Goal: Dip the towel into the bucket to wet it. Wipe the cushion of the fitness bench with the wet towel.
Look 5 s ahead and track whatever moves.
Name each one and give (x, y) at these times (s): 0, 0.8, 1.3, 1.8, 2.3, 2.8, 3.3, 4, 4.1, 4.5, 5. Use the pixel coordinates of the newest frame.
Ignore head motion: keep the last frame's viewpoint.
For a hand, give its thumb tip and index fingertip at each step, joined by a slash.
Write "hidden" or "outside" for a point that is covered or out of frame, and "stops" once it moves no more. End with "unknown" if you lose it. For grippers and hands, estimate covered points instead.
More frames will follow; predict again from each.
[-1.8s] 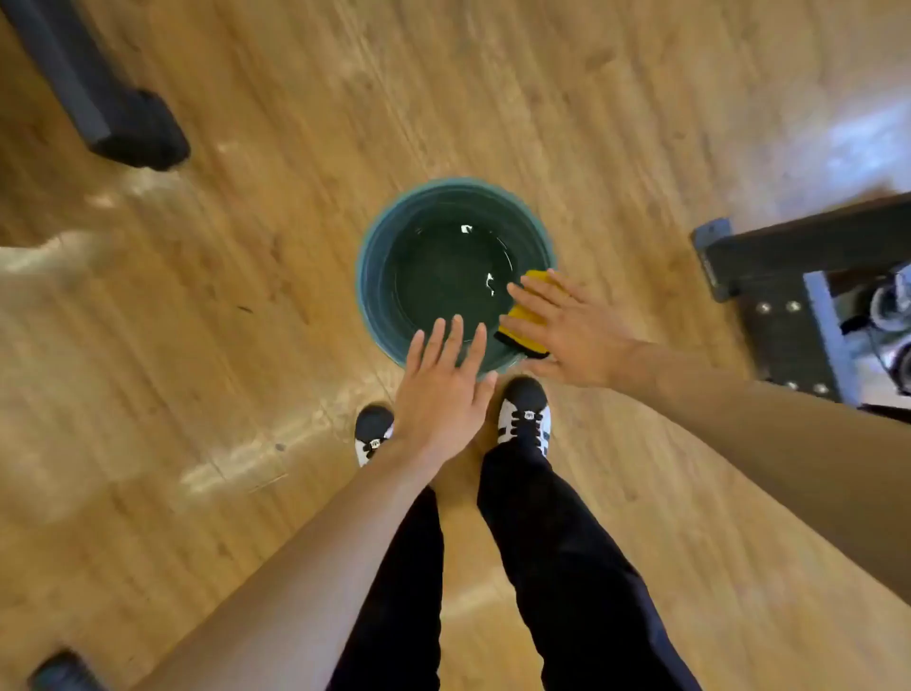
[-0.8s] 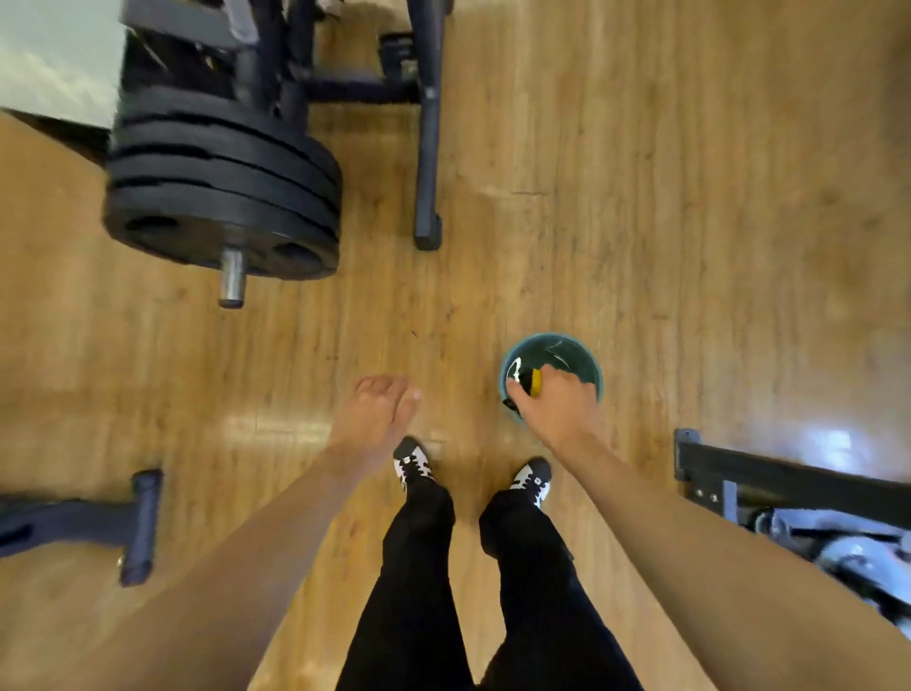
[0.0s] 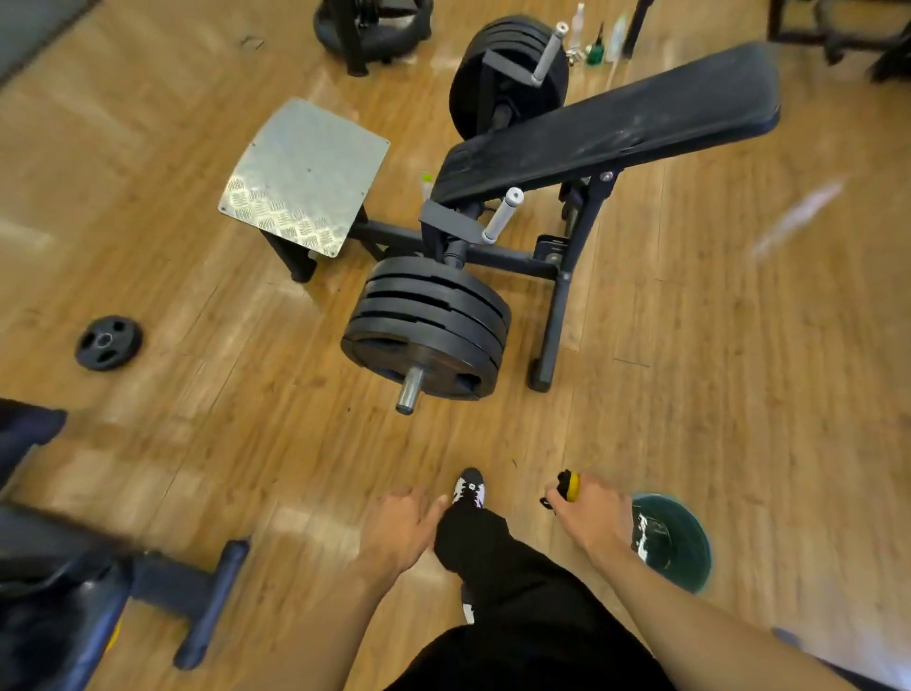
yellow and black towel: (568, 487) (608, 311) (712, 237) (800, 130) (771, 108) (779, 83) (770, 39) (768, 44) (771, 65) (763, 58) (763, 116)
left hand: (447, 487)/(428, 498) (530, 279)/(511, 290) (661, 184)/(634, 209) (719, 125)/(707, 122) (743, 82)/(724, 76) (743, 88)/(727, 73) stops
right hand: (552, 484)/(573, 498) (591, 310)/(601, 326) (701, 225)/(709, 250) (798, 116)/(788, 140) (755, 111)/(770, 91) (767, 83)/(775, 65) (768, 30)/(768, 27) (764, 40)/(763, 33) (763, 67)/(767, 46) (759, 63)/(761, 37) (755, 134)/(752, 96)

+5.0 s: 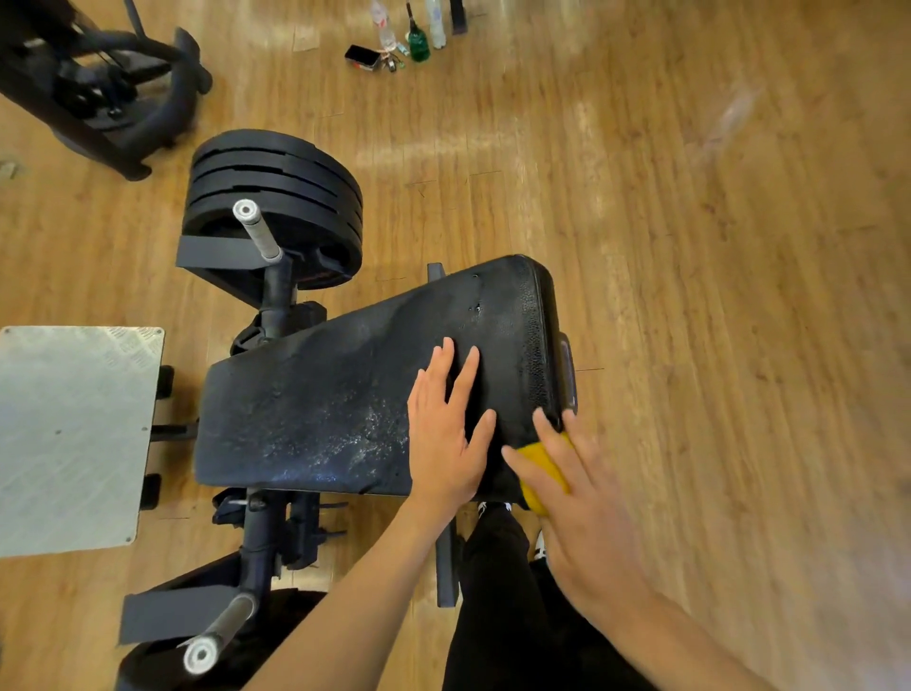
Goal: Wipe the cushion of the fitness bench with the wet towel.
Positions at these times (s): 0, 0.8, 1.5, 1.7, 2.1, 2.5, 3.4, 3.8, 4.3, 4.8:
yellow and black towel: (542, 470) (532, 440) (514, 422) (511, 426) (512, 384) (481, 311) (474, 418) (458, 329) (477, 410) (481, 478)
left hand: (489, 400)/(471, 348) (484, 396)/(469, 349) (473, 401)/(463, 354) (478, 402)/(468, 355) (398, 404)/(387, 363) (406, 410)/(392, 365) stops
right hand: (540, 500)/(509, 441) (535, 468)/(511, 407) (492, 452)/(488, 395) (514, 443)/(506, 387) (504, 404)/(500, 363) (472, 318)/(491, 309) (471, 443)/(466, 388) (499, 335)/(444, 313) (512, 426)/(463, 398) (514, 494)/(459, 471)

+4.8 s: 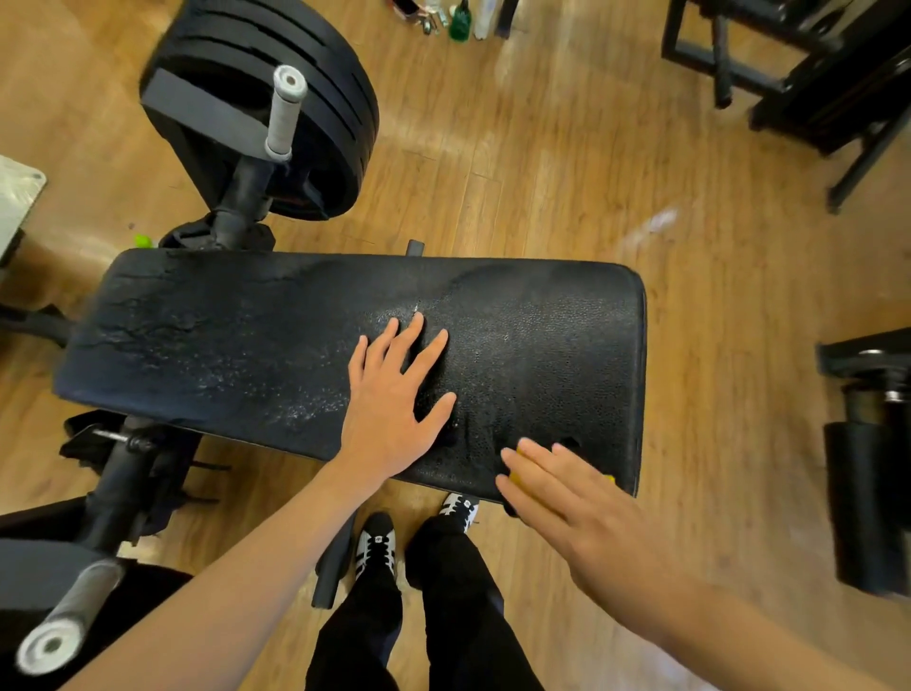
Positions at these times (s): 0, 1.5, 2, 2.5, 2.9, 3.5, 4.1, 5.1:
yellow and black towel: (538, 482) (507, 279) (488, 402) (467, 453) (471, 275) (428, 400) (393, 397) (403, 254)
left hand: (450, 388)/(440, 330) (448, 383)/(439, 328) (448, 383)/(440, 328) (443, 382)/(439, 329) (441, 381)/(442, 330) (312, 364)/(300, 326) stops
right hand: (578, 507)/(509, 469) (547, 298)/(500, 272) (516, 418)/(472, 395) (494, 469)/(454, 441) (497, 291)/(468, 256) (453, 417)/(423, 385) (429, 419)/(388, 390) (429, 257)/(405, 250)

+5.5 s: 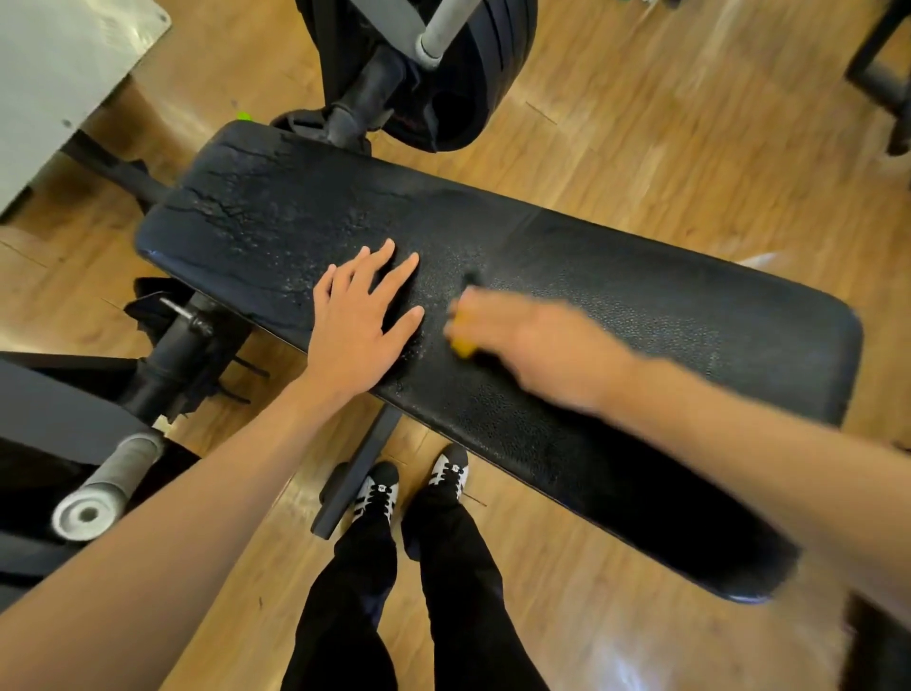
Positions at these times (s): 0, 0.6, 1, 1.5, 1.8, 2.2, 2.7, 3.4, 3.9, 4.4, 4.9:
yellow and black towel: (467, 336) (483, 314) (459, 409) (495, 384) (570, 260) (477, 419) (477, 389) (535, 213) (562, 215) (799, 282) (530, 209)
right hand: (504, 336)/(454, 329) (529, 319)/(473, 310) (503, 455)/(443, 422) (521, 401)/(481, 394) (611, 271)/(560, 256) (537, 447)/(470, 429) (509, 429)/(472, 385) (547, 215)/(550, 201) (554, 213)/(558, 216) (798, 282)/(776, 293) (536, 199)/(546, 210)

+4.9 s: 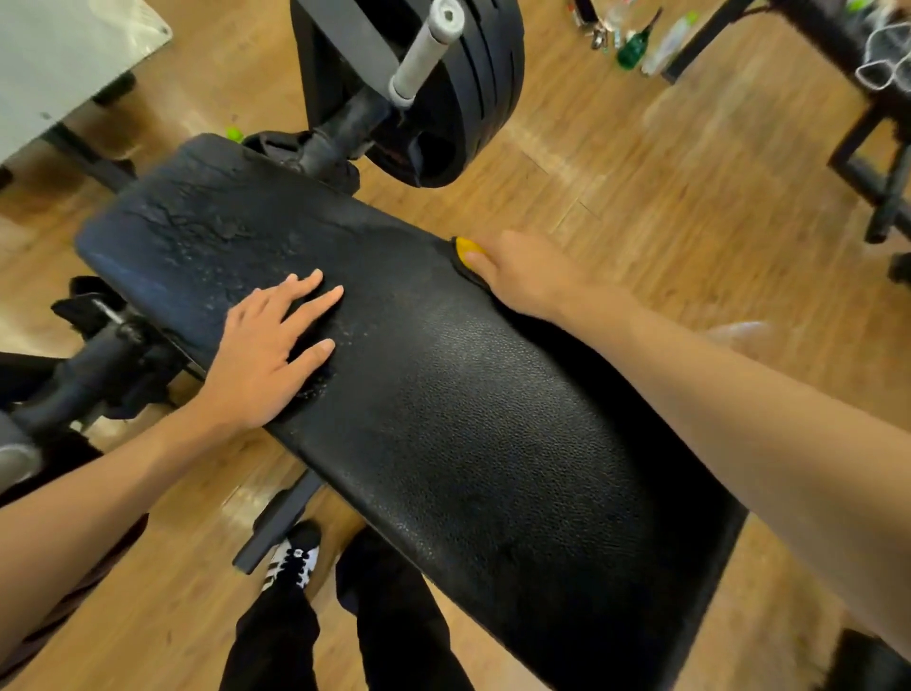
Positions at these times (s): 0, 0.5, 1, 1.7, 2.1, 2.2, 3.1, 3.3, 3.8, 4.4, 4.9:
yellow and black towel: (470, 255) (603, 316) (581, 304) (601, 522) (393, 508) (392, 491) (545, 650) (527, 621) (464, 564) (316, 422) (485, 523)
left hand: (329, 336)/(338, 288) (330, 335)/(339, 286) (328, 335)/(333, 287) (323, 336)/(338, 292) (322, 350)/(343, 304) (325, 347)/(347, 301) (324, 355)/(342, 304) (326, 357)/(344, 306) (325, 351)/(344, 303) stops
right hand: (473, 246)/(489, 258) (595, 313)/(598, 324) (582, 305)/(571, 304) (608, 584)/(615, 502) (382, 517)/(382, 473) (381, 519)/(378, 481) (563, 686)/(536, 620) (522, 640)/(501, 585) (478, 606)/(452, 546) (306, 459)/(303, 389) (500, 566)/(501, 502)

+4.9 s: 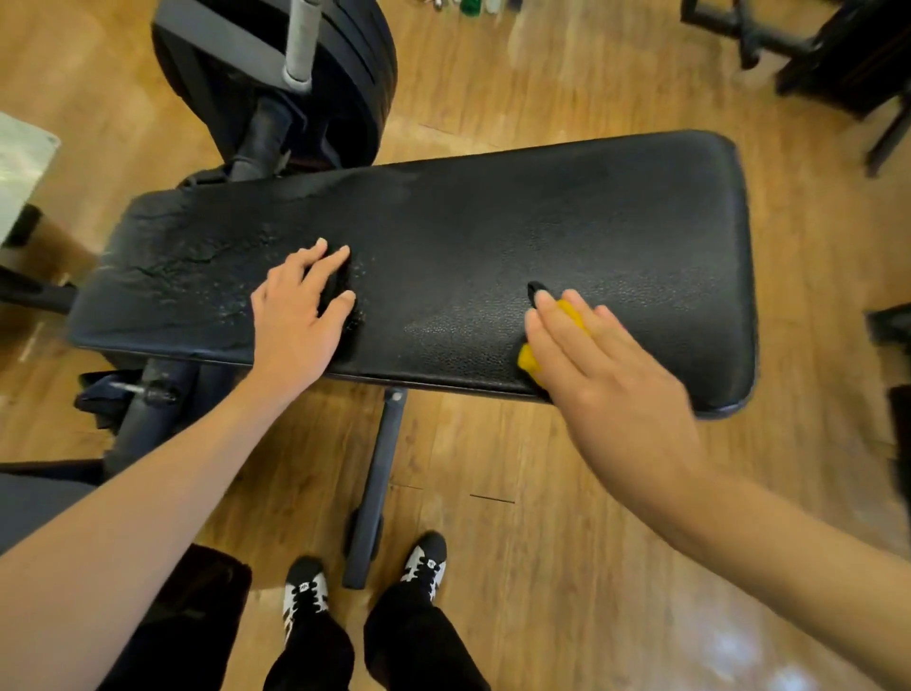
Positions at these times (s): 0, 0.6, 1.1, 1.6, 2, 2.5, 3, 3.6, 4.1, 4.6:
yellow and black towel: (549, 339) (372, 266) (370, 208) (392, 168) (329, 324) (268, 346) (302, 264) (308, 242) (317, 204) (313, 202)
left hand: (345, 291)/(340, 247) (307, 292)/(305, 250) (236, 296)/(242, 256) (242, 295)/(241, 251) (245, 298)/(242, 253) (240, 295)/(242, 254) stops
right hand: (578, 368)/(553, 312) (374, 300)/(368, 238) (390, 230)/(375, 198) (403, 169)/(402, 161) (358, 328)/(312, 305) (293, 352)/(266, 330) (329, 280)/(303, 247) (337, 256)/(311, 230) (343, 204)/(310, 184) (344, 206)/(309, 186)

